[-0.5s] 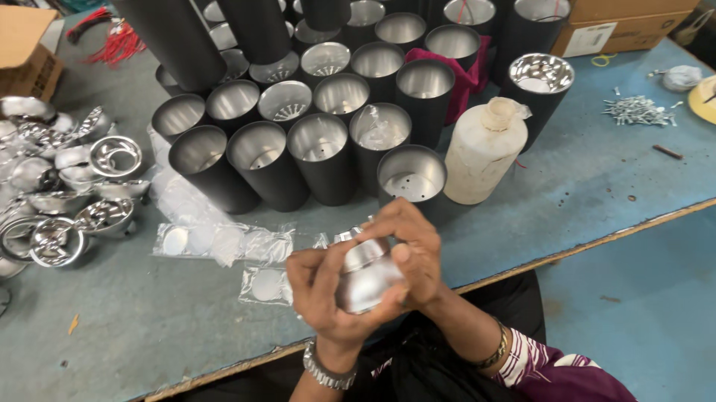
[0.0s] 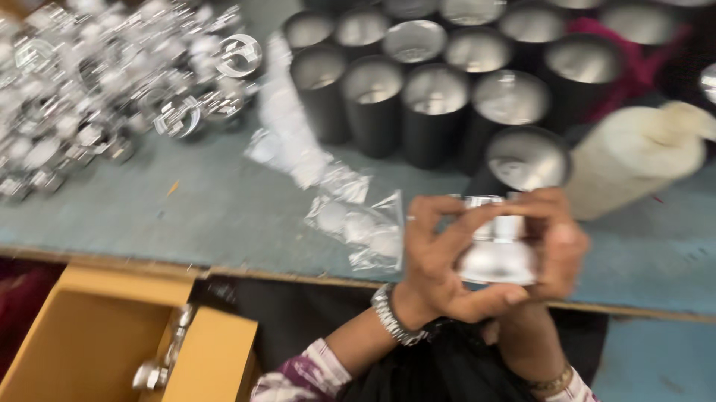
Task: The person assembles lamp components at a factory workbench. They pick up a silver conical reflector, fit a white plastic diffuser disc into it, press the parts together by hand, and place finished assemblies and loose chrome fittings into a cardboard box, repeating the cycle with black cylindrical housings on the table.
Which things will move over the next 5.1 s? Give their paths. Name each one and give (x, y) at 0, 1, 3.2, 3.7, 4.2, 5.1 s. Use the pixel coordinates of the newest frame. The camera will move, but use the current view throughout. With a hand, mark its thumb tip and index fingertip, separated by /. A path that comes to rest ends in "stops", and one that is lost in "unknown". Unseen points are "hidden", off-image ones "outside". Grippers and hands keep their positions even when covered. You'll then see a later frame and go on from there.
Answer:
silver conical reflector assembly: (496, 246) (348, 245) hidden hidden hidden hidden
left hand: (525, 295)/(491, 213) (378, 264)/(326, 222) unknown
right hand: (562, 239)/(511, 214) (426, 234)/(411, 194) (510, 149)/(498, 139) (474, 187)/(463, 182) (502, 176)/(493, 201) (454, 293)/(464, 292)

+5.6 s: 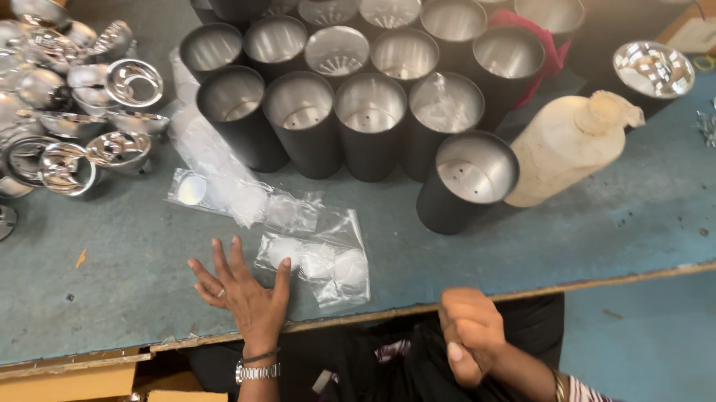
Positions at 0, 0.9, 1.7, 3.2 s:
left hand: (289, 263)/(237, 241) outside (195, 248)/(227, 223) (178, 225)/(171, 216)
right hand: (448, 345)/(459, 340) outside (401, 237)/(371, 232) (570, 370)/(685, 301)

